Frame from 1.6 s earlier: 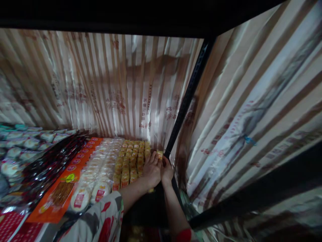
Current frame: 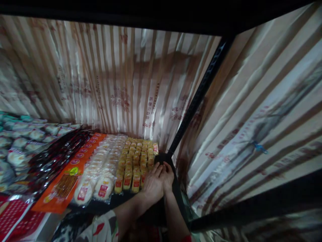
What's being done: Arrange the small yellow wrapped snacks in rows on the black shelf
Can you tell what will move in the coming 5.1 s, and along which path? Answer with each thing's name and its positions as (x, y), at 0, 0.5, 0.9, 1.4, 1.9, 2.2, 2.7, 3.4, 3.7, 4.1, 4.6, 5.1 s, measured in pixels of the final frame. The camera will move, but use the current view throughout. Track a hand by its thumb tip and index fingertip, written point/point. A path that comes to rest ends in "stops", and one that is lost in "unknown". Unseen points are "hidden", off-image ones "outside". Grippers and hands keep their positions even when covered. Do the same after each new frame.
left hand: (163, 182)/(166, 170) (133, 210)/(134, 194) (131, 201)/(132, 189) (131, 202)/(131, 186) (131, 200)/(128, 185) (131, 200)/(128, 185) (131, 197)/(129, 182) (132, 195)/(130, 180) (132, 195)/(129, 180) (131, 196)/(129, 181) (127, 199)/(129, 185) (138, 199)/(139, 185)
right hand: (165, 167)/(164, 164) (133, 192)/(129, 184) (122, 188)/(120, 178) (128, 165)/(127, 157) (132, 149)/(130, 151) (132, 149)/(132, 149) (132, 148)/(131, 148) (135, 149)/(132, 147) (135, 148)/(132, 145) (136, 158)/(135, 154) (137, 188)/(131, 178) (138, 182)/(134, 176)

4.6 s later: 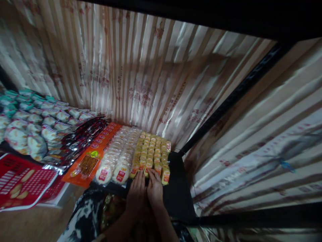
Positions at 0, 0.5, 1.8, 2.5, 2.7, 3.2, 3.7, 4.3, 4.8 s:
left hand: (142, 188)/(144, 175) (152, 190)/(153, 177) (153, 186)/(152, 173) (154, 186)/(152, 172) (154, 186)/(153, 172) (154, 186)/(152, 172) (152, 186)/(153, 172) (149, 187)/(152, 175) (150, 188)/(152, 177)
right hand: (151, 180)/(146, 170) (154, 174)/(150, 168) (151, 142)/(150, 142) (152, 137)/(152, 138) (153, 136)/(153, 138) (155, 135)/(153, 137) (161, 136)/(159, 136) (154, 185)/(152, 175) (157, 180)/(156, 170)

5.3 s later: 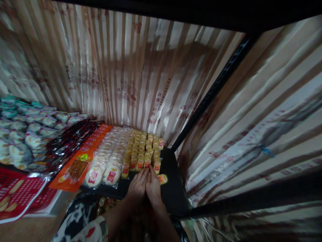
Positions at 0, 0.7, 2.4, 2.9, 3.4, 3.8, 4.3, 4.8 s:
right hand: (149, 173)/(147, 166) (146, 156)/(150, 152) unknown

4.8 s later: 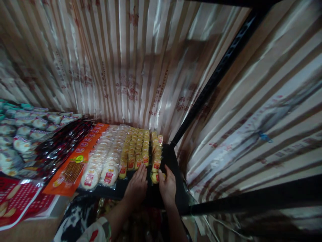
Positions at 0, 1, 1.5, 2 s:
left hand: (145, 181)/(147, 170) (144, 183)/(149, 173) (151, 180)/(155, 169) (150, 181)/(154, 169)
right hand: (160, 170)/(164, 165) (152, 161)/(153, 153) (155, 159)/(154, 154) (156, 147)/(154, 144)

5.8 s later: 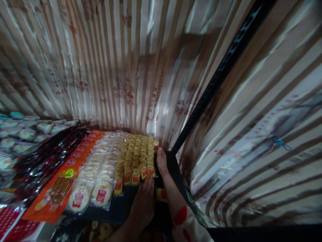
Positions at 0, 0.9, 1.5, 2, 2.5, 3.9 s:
small yellow wrapped snack with red label: (163, 195) (166, 190) (159, 153) (163, 153) (158, 153) (158, 151)
right hand: (160, 147)/(156, 145) (167, 196)/(168, 186) (158, 157)/(162, 155) (169, 153)/(166, 149) (159, 152)/(160, 145) (159, 151)/(162, 147)

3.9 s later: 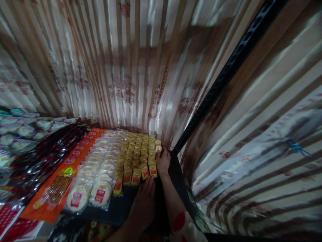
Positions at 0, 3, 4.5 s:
small yellow wrapped snack with red label: hidden outside (144, 233)
right hand: (160, 151)/(163, 147) outside outside/(153, 226)

